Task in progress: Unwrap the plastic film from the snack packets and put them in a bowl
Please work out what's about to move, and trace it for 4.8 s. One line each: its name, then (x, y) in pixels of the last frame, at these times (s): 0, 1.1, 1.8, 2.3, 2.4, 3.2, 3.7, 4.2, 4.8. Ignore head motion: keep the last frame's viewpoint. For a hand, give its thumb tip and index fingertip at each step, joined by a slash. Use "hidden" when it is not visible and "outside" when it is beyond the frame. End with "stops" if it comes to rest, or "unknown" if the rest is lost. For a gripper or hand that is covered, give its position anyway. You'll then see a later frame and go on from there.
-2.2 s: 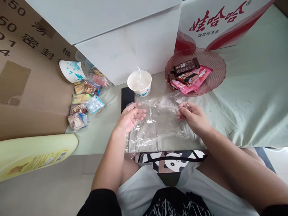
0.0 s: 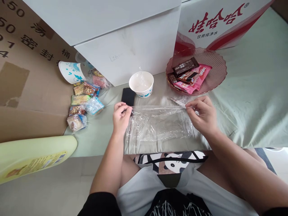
clear plastic film: (158, 125) (158, 126) (152, 139) (152, 141) (152, 142) (149, 142) stops
left hand: (132, 107)/(131, 108) (130, 105)/(127, 108) (143, 110)/(139, 113) (149, 115)/(145, 117) (149, 116)/(145, 118) (152, 117)/(148, 119) stops
right hand: (188, 107)/(185, 108) (202, 102)/(195, 108) (180, 149)/(161, 144) (168, 138)/(161, 131) (168, 137)/(161, 128) (166, 137)/(163, 135) (165, 136)/(163, 134) (166, 136)/(164, 134) (164, 140)/(162, 137)

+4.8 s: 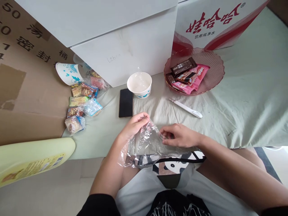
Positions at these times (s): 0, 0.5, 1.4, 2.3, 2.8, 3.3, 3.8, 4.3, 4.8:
clear plastic film: (146, 143) (148, 135) (156, 122) (156, 125) (161, 134) (159, 125) stops
left hand: (152, 119)/(148, 121) (129, 107)/(138, 108) (153, 114)/(152, 111) (151, 122)/(150, 123) (148, 115)/(156, 128) (153, 120)/(147, 107) (155, 118)/(151, 115) (154, 118)/(157, 113) (156, 120)/(158, 116)
right hand: (163, 141)/(161, 138) (163, 130)/(167, 130) (163, 118)/(167, 118) (166, 124)/(161, 115) (171, 117)/(163, 119) (164, 124)/(165, 115) (165, 123)/(168, 118) (166, 119)/(167, 118) (167, 119)/(165, 116)

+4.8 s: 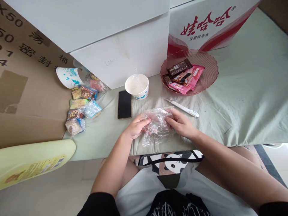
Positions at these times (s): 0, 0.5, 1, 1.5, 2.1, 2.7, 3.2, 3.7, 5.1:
clear plastic film: (156, 125) (157, 127) (157, 126) (156, 125) (157, 126) (154, 119) (154, 119) (154, 119) (157, 125)
left hand: (153, 120)/(156, 117) (153, 120)/(153, 119) (154, 122)/(155, 120) (152, 118)/(154, 118) (151, 122)/(151, 119) (147, 117)/(143, 110) (142, 113)/(138, 112) (130, 113)/(128, 116) (154, 124)/(155, 124)
right hand: (163, 119)/(162, 116) (162, 120)/(165, 125) (162, 122)/(166, 126) (162, 120)/(162, 121) (171, 120)/(164, 119) (161, 126)/(164, 124) (164, 123)/(164, 122) (165, 122)/(165, 121) (157, 127)/(158, 124)

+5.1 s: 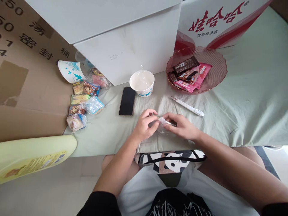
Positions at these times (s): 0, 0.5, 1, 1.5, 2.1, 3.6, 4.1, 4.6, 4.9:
clear plastic film: (162, 122) (161, 121) (131, 96) hidden hidden hidden hidden hidden hidden
clear plastic film: (76, 122) (76, 122) (76, 122) (76, 122) (76, 123) (149, 119) (148, 118) (161, 119) (163, 116)
blue and white snack packets: (76, 122) (76, 122) (76, 122) (76, 122) (76, 123) (149, 120) (148, 118) (161, 119) (163, 116)
white craft knife: (188, 107) (188, 107) (188, 107) (188, 107) (188, 107) (166, 122) (177, 114) (189, 107) (189, 107)
left hand: (158, 121)/(160, 122) (161, 122)/(159, 119) (128, 98)/(124, 101) (148, 82)/(148, 80) (96, 118)/(92, 113) (150, 117)/(157, 108) (141, 110)/(152, 106) (156, 118)/(157, 113) (159, 122)/(154, 113)
right hand: (162, 125)/(162, 121) (163, 120)/(165, 120) (166, 117)/(165, 119) (168, 114)/(166, 120) (173, 115)/(173, 117) (173, 122)/(166, 123) (181, 114)/(176, 114) (169, 122)/(163, 111) (167, 121)/(165, 107)

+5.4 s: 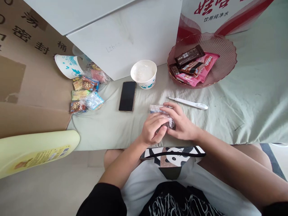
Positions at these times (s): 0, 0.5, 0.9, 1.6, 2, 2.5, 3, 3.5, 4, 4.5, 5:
clear plastic film: (161, 114) (169, 112) (159, 112) (160, 113) (163, 111) (165, 111) (165, 111) (164, 112) (158, 112) (153, 110) (148, 112)
blue and white snack packets: (164, 115) (164, 114) (163, 112) (161, 112) (163, 111) (163, 112) (164, 113) (164, 115) (162, 113) (171, 114) (180, 117)
left hand: (163, 126)/(168, 123) (157, 114)/(157, 114) (139, 111)/(141, 109) (146, 112)/(149, 112) (158, 115)/(159, 110) (155, 112)/(156, 113) (162, 120)/(160, 113) (157, 114)/(156, 117) (148, 106)/(145, 112) (127, 100)/(134, 111) (117, 100)/(120, 109)
right hand: (164, 126)/(160, 112) (182, 111)/(179, 109) (184, 110)/(178, 108) (173, 112)/(171, 112) (174, 110)/(171, 112) (172, 112)/(169, 112) (173, 116)/(171, 119) (175, 117)/(170, 117) (167, 118)/(167, 110) (168, 118)/(165, 108) (189, 99)/(166, 100)

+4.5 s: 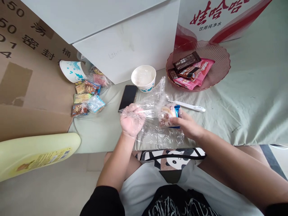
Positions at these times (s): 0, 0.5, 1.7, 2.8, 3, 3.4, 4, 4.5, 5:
clear plastic film: (153, 113) (148, 114) (148, 113) (156, 113) (158, 111) (161, 114) (160, 114) (160, 114) (159, 117)
blue and white snack packets: (170, 116) (179, 119) (205, 96) (197, 67) stops
left hand: (128, 103)/(135, 114) (119, 103)/(121, 112) (121, 99)/(121, 109) (121, 101)/(129, 106) (135, 110)/(128, 99) (141, 108)/(138, 110) (139, 111)/(134, 104) (138, 108)/(135, 106) (138, 107)/(134, 105)
right hand: (167, 120)/(164, 111) (187, 102)/(165, 102) (207, 94)/(207, 86) (177, 106)/(179, 96) (183, 104)/(185, 95) (182, 104)/(185, 94) (187, 101)/(184, 102) (184, 105)/(181, 105) (181, 108)/(178, 108)

